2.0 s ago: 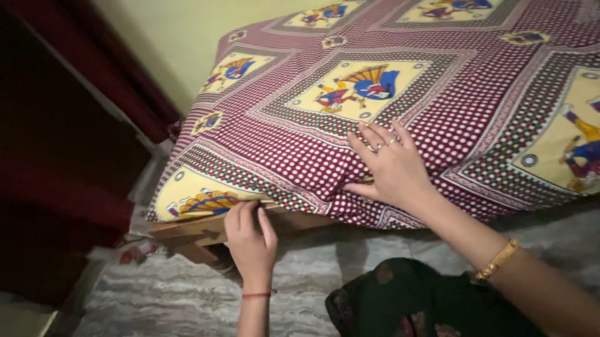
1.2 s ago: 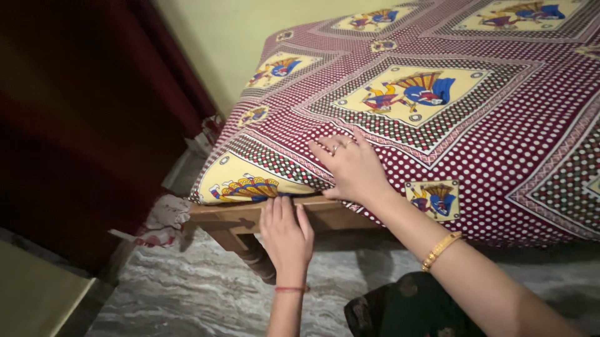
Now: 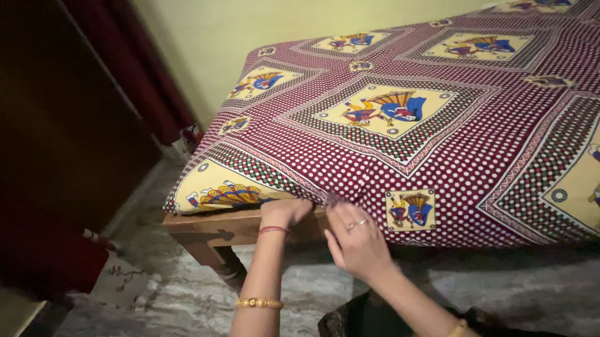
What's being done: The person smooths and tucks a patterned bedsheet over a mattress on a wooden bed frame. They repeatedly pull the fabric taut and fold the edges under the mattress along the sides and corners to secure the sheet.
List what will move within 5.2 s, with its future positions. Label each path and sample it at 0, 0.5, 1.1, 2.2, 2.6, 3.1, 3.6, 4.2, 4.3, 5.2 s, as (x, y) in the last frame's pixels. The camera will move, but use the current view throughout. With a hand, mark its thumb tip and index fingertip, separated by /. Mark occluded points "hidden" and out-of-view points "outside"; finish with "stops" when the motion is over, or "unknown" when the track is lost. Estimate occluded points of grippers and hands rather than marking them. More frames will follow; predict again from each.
maroon patterned bedsheet: (427, 122) (427, 113) (412, 107) (399, 109) (406, 107) (445, 110) (485, 94) (490, 95) (493, 91) (547, 106)
left hand: (311, 198)/(300, 194) (310, 197)/(302, 200) (303, 202)/(292, 201) (200, 212)/(177, 188) (198, 211)/(173, 192) (333, 213)/(330, 203) (357, 206)/(344, 218) (371, 211)/(360, 220) (418, 234)/(419, 212) (450, 203)/(426, 199)
right hand: (329, 230)/(329, 207) (309, 221)/(327, 210) (305, 215)/(321, 213) (303, 227)/(329, 216) (302, 230)/(329, 216) (334, 224)/(338, 220) (417, 229)/(436, 210) (411, 207)/(417, 187) (414, 204)/(431, 206) (493, 230)/(532, 204)

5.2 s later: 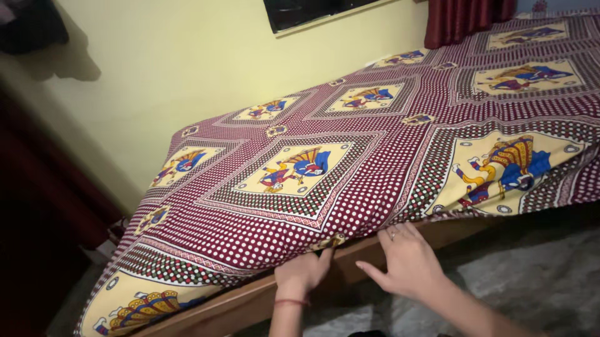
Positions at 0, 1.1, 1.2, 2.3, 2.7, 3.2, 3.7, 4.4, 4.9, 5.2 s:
maroon patterned bedsheet: (366, 154) (365, 159) (367, 160) (374, 156) (377, 155) (375, 154) (377, 150) stops
left hand: (331, 246)/(317, 247) (327, 243)/(307, 237) (328, 242)/(309, 234) (326, 244)/(306, 242) (326, 242)/(311, 233) (325, 233)/(312, 233) (325, 236)/(312, 239) (360, 271)/(340, 240) (351, 242)/(345, 241) (354, 243)/(349, 225)
right hand: (360, 262)/(380, 231) (384, 254)/(405, 228) (399, 263)/(412, 233) (422, 234)/(426, 205) (412, 218)/(408, 194) (412, 212)/(411, 201) (420, 199)/(431, 205) (416, 177)/(435, 162) (410, 231)/(419, 213) (344, 244)/(324, 211)

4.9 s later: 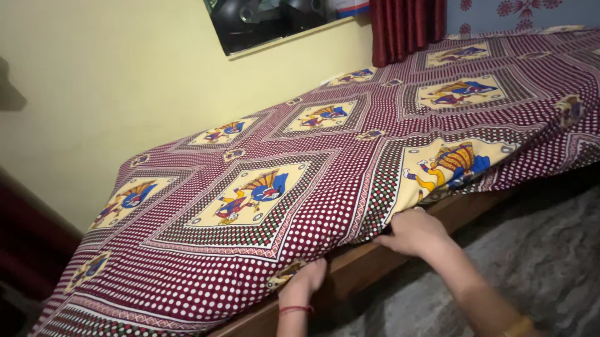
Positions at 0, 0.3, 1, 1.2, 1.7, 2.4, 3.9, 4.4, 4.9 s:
maroon patterned bedsheet: (333, 164) (334, 162) (328, 165) (328, 166) (316, 170) (291, 177) (283, 181) (277, 186) (281, 184)
left hand: (321, 259)/(316, 257) (325, 259)/(318, 241) (322, 298)/(304, 277) (276, 284)/(244, 250) (251, 258)/(251, 230) (212, 300)/(212, 260) (184, 310)/(185, 277) (183, 335)/(181, 279) (169, 313)/(177, 276)
right hand: (376, 241)/(383, 221) (311, 265)/(286, 234) (315, 236)/(297, 219) (321, 236)/(302, 218) (308, 263)/(289, 220) (286, 259)/(261, 234) (257, 300)/(223, 262) (221, 279)/(200, 263) (234, 288)/(203, 269)

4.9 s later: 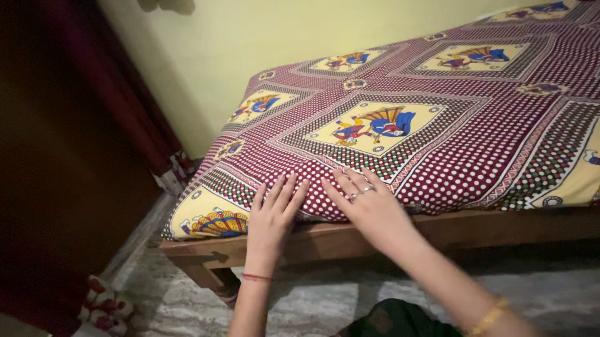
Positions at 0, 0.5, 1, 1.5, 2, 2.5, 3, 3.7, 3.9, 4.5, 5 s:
maroon patterned bedsheet: (427, 122) (433, 120) (431, 121) (431, 124) (432, 123) (436, 123) (440, 122) (444, 124) (447, 121) (450, 118) (472, 118)
left hand: (292, 207)/(304, 180) (302, 225)/(304, 179) (333, 205)/(342, 176) (336, 221)/(340, 180) (373, 213)/(374, 182) (377, 209)/(373, 172) (385, 213)/(383, 168) (405, 201)/(412, 171) (416, 212)/(415, 170) (425, 201)/(416, 168) (503, 206)/(490, 174)
right hand: (350, 207)/(328, 181) (410, 199)/(380, 178) (408, 211)/(377, 174) (403, 213)/(380, 178) (427, 215)/(401, 170) (433, 205)/(417, 166) (433, 204)/(417, 168) (471, 205)/(436, 161) (473, 199)/(440, 158) (502, 190)/(501, 146) (596, 217)/(593, 195)

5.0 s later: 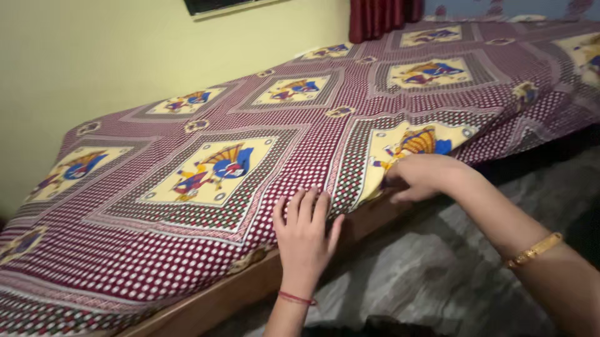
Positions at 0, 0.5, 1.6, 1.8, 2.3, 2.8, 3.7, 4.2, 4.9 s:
maroon patterned bedsheet: (300, 145) (309, 145) (305, 146) (305, 144) (297, 148) (298, 148) (290, 140) (295, 149) (287, 150)
left hand: (340, 217)/(323, 193) (336, 202)/(332, 171) (337, 188)/(338, 163) (338, 188)/(340, 164) (339, 189)/(343, 165) (368, 197)/(359, 198) (360, 181)/(357, 173) (364, 210)/(359, 203) (278, 243)/(268, 192)
right hand: (398, 203)/(393, 187) (397, 201)/(392, 184) (358, 199)/(364, 181) (354, 188)/(356, 167) (356, 174)/(361, 153) (354, 159)/(361, 135) (347, 212)/(359, 192) (358, 231)/(365, 209) (340, 235)/(356, 201)

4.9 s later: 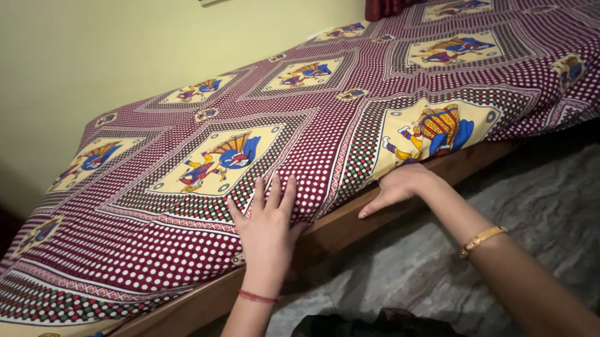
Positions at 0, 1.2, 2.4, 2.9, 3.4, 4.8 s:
maroon patterned bedsheet: (309, 129) (309, 134) (296, 146) (292, 141) (282, 141) (280, 141)
left hand: (303, 226)/(291, 173) (264, 245)/(252, 202) (259, 257)/(256, 213) (251, 277)/(239, 259) (240, 283)/(235, 265) (211, 262)/(195, 211)
right hand: (367, 218)/(382, 183) (322, 217)/(285, 184) (273, 280)/(268, 245) (274, 294)/(266, 251) (264, 289)/(266, 252) (224, 220)/(209, 204)

